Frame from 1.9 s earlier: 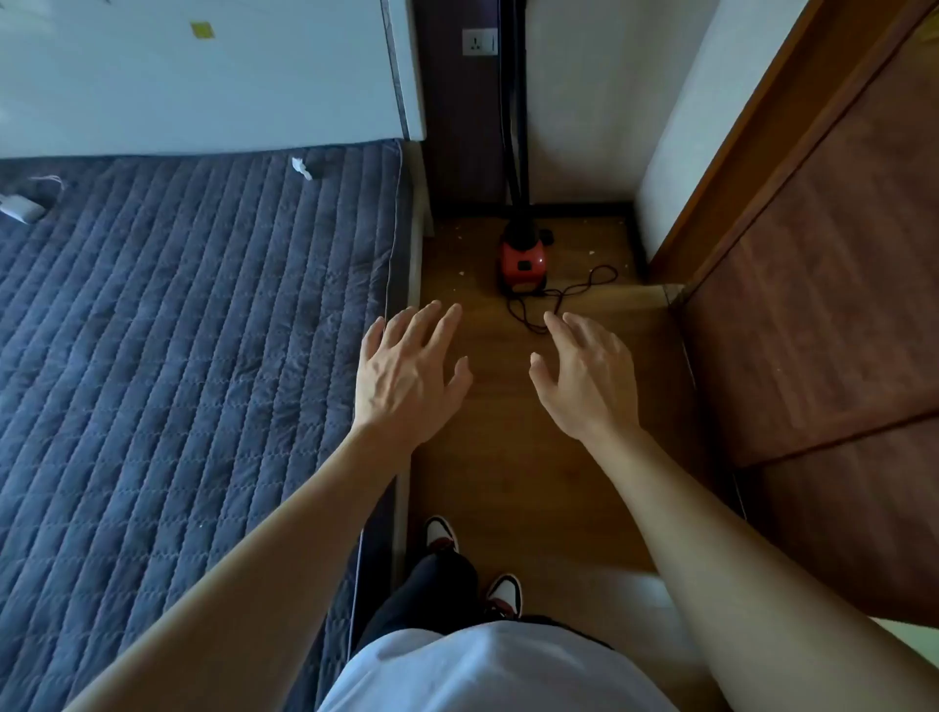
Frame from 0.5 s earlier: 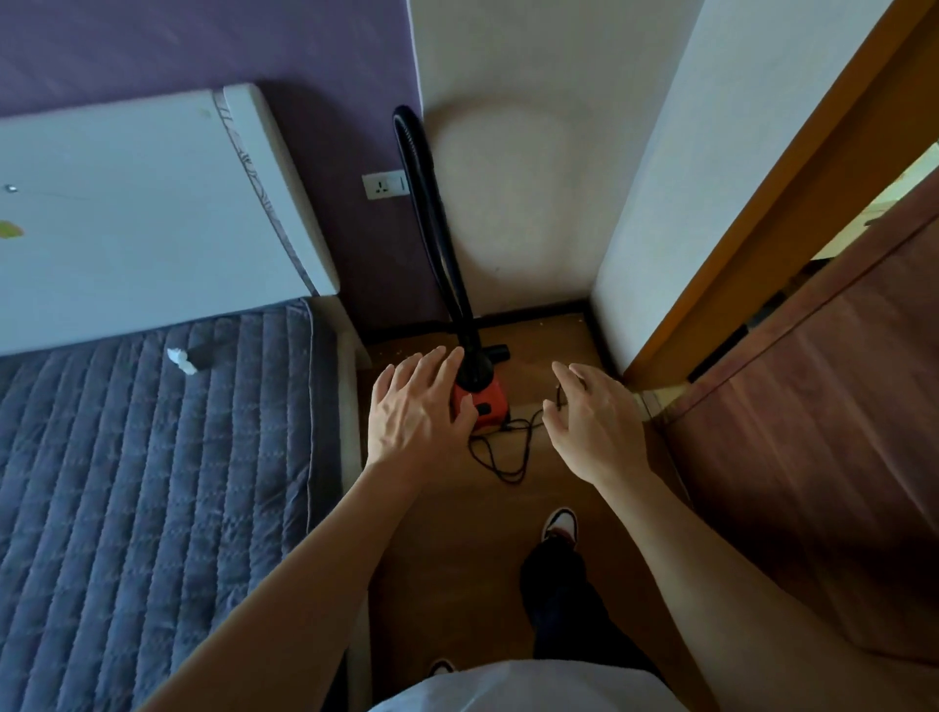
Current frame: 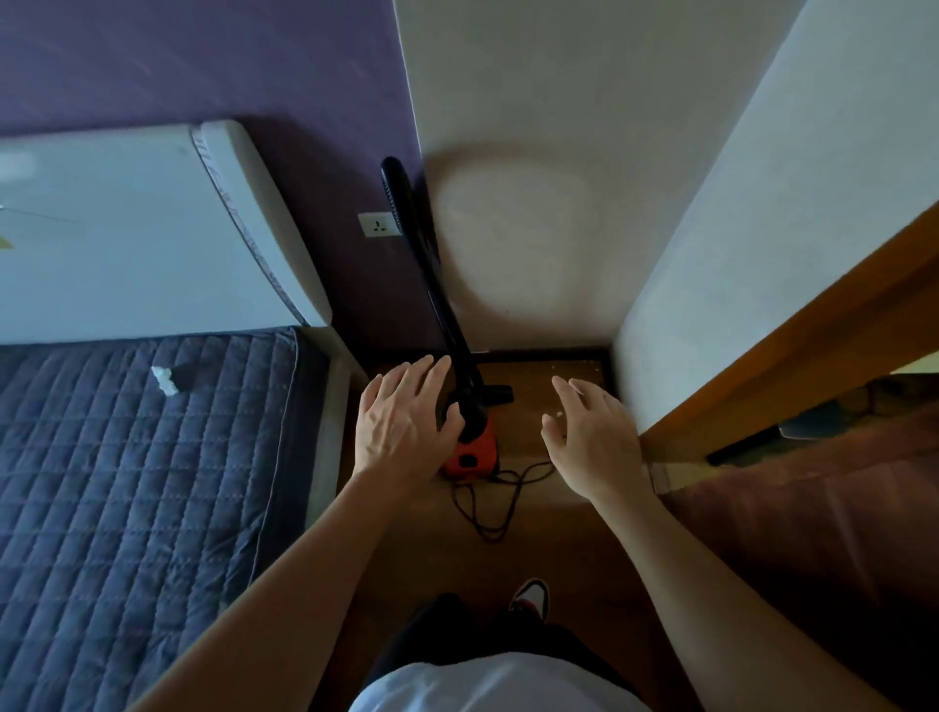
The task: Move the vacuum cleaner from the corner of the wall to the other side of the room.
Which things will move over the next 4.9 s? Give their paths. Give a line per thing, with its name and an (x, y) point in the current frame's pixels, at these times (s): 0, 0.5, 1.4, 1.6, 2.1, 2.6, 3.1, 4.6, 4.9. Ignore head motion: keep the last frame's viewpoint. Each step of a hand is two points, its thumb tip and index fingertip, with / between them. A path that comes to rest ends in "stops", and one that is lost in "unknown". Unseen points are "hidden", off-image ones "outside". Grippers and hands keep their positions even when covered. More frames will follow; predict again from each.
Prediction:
red canister vacuum cleaner: (471, 443) (471, 443) (471, 443) (471, 443) (471, 443) (467, 442) (465, 444) (446, 426) (437, 411)
black vacuum wand with floor nozzle: (437, 294) (437, 294) (437, 294) (437, 294) (437, 294) (449, 326) (449, 334) (436, 303) (418, 242)
left hand: (451, 404)/(436, 363) (411, 336)/(395, 304) (448, 357)/(419, 338) (447, 371)/(420, 357) (464, 400)/(445, 391) (471, 399)/(457, 393) (465, 399)/(458, 402) (444, 374)/(442, 379) (426, 339)/(426, 353)
right hand: (546, 418)/(561, 381) (500, 337)/(510, 307) (501, 318)/(497, 294) (488, 329)/(485, 307) (471, 368)/(470, 348) (447, 355)/(451, 345) (443, 357)/(454, 360) (439, 329)/(449, 332) (418, 280)/(428, 275)

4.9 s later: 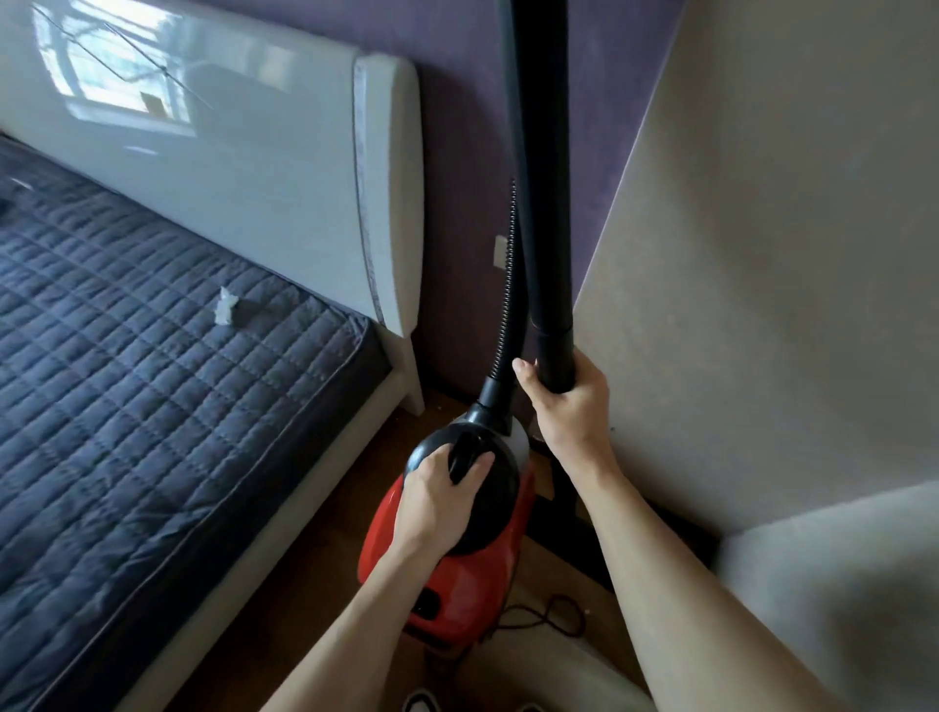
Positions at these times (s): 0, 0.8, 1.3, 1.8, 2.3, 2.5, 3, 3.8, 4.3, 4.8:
black vacuum wand with floor nozzle: (552, 308) (396, 173) outside hidden hidden hidden hidden hidden hidden hidden
black power cord with plug: (540, 617) (435, 625) (337, 633) outside outside outside outside outside hidden hidden
left hand: (485, 450)/(474, 467) (102, 412)/(105, 465) outside unknown
right hand: (520, 362)/(538, 365) (178, 231)/(177, 243) outside unknown

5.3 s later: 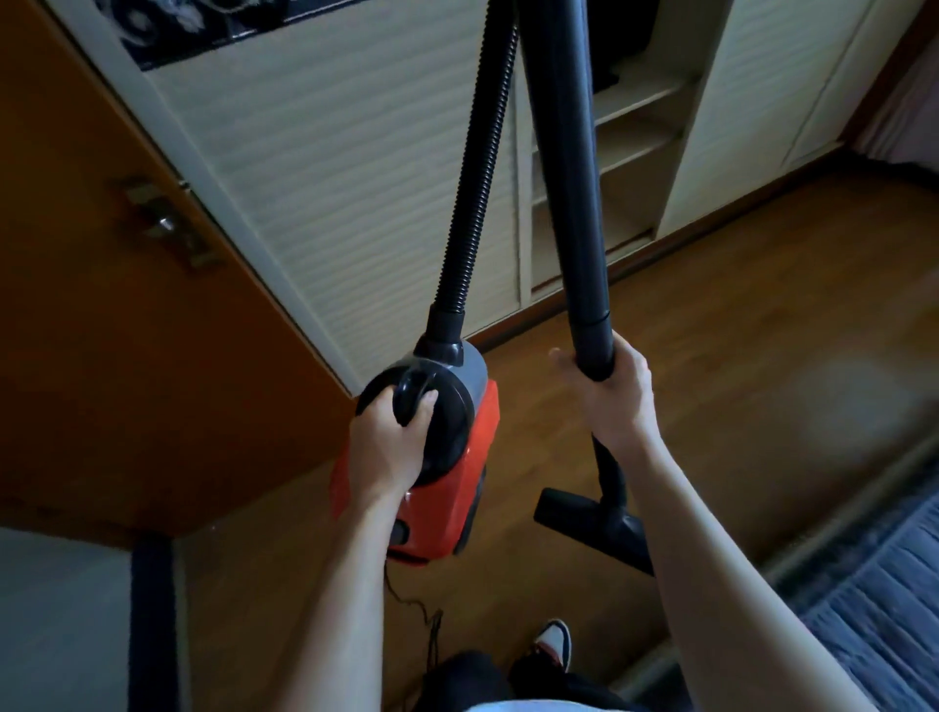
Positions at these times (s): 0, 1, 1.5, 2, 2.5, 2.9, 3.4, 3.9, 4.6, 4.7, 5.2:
red canister vacuum cleaner: (425, 460) (654, 201) (758, 158) (908, 94) outside outside outside outside outside outside outside
black vacuum wand with floor nozzle: (588, 305) (857, 100) outside outside outside outside outside outside outside outside outside
black power cord with plug: (430, 624) (604, 266) (698, 209) (862, 143) outside outside outside outside outside outside outside
left hand: (432, 389)/(426, 396) (691, 161)/(677, 175) (797, 124)/(787, 134) outside/(936, 67) outside outside outside outside outside outside outside
right hand: (556, 356)/(584, 364) (798, 142)/(814, 142) (908, 110)/(933, 100) outside outside outside outside outside outside outside outside

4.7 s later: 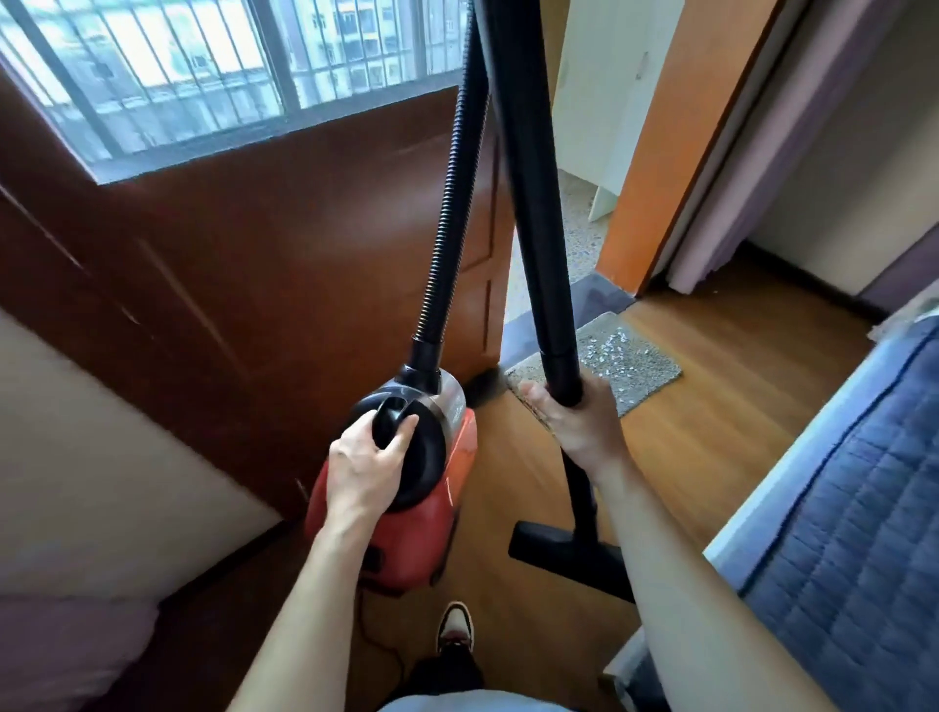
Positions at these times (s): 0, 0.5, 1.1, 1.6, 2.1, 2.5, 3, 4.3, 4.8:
red canister vacuum cleaner: (399, 484) (496, 363) (688, 288) (790, 254) (868, 205) (894, 167) outside (938, 108) (903, 156)
black vacuum wand with floor nozzle: (556, 335) (665, 290) (888, 245) outside outside outside outside outside outside
black power cord with plug: (379, 649) (452, 500) (595, 398) (702, 351) (782, 278) (817, 246) (872, 219) (896, 173) (862, 217)
left hand: (411, 415)/(404, 422) (523, 313)/(514, 317) (723, 247)/(703, 258) (825, 216)/(804, 225) (896, 172)/(885, 170) (925, 139)/(907, 144) outside outside (918, 142)/(903, 144)
right hand: (522, 383)/(556, 406) (623, 331)/(648, 340) (831, 269)/(857, 280) (936, 246)/outside outside outside outside outside outside

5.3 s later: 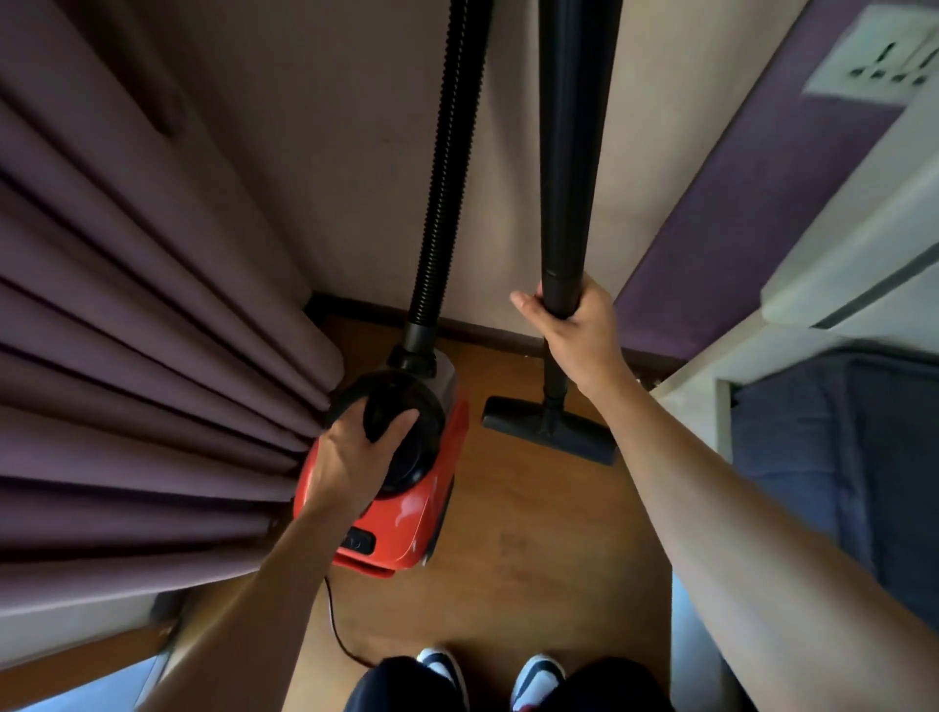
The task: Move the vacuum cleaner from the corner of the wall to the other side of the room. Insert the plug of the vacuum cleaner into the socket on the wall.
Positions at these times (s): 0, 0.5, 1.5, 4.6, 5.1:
red canister vacuum cleaner: (386, 470) (406, 461) (417, 453) (400, 474) (400, 474)
black vacuum wand with floor nozzle: (565, 242) (515, 320) (482, 298) (470, 256) (470, 256)
black power cord with plug: (340, 639) (305, 492) (305, 492) (353, 619) (308, 533)
left hand: (407, 410)/(389, 396) (417, 416)/(406, 414) (426, 399)/(418, 398) (336, 657)/(341, 666) (285, 570)/(289, 575)
right hand: (517, 301)/(538, 307) (489, 320)/(502, 319) (452, 303)/(466, 309) (363, 624)/(362, 619) (310, 545)/(316, 547)

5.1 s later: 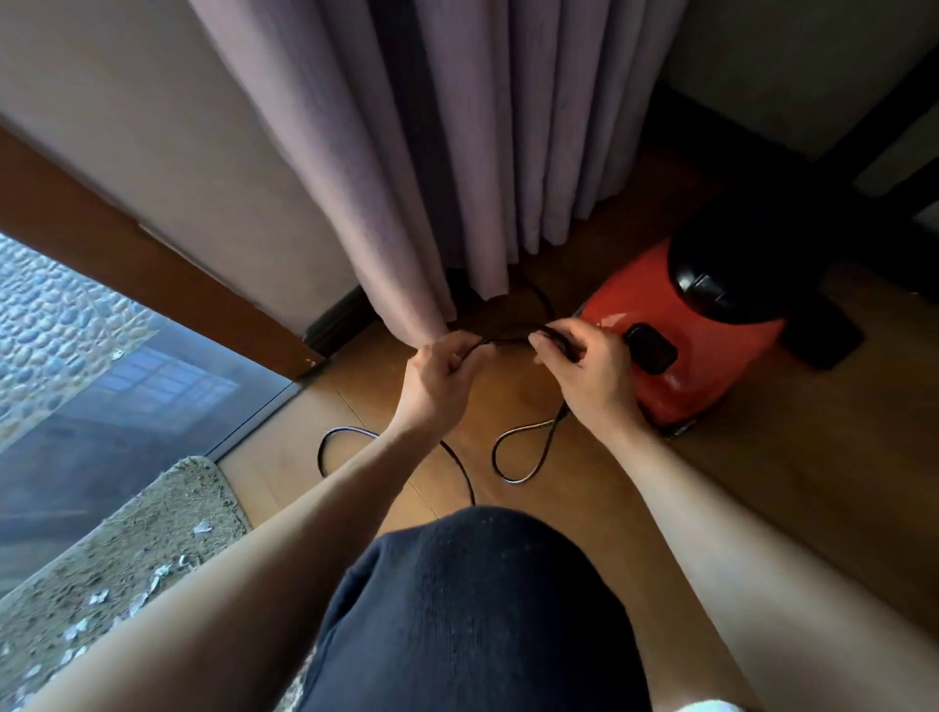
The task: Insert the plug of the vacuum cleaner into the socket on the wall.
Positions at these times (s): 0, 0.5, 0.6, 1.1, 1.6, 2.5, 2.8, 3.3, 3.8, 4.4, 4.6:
black power cord with plug: (508, 339) (729, 166) (822, 113) outside outside outside hidden hidden hidden hidden hidden
left hand: (489, 347)/(488, 359) (651, 193)/(662, 221) (766, 121)/(785, 152) outside unknown
right hand: (537, 336)/(538, 344) (738, 179)/(736, 172) (816, 151)/(828, 112) outside outside outside unknown

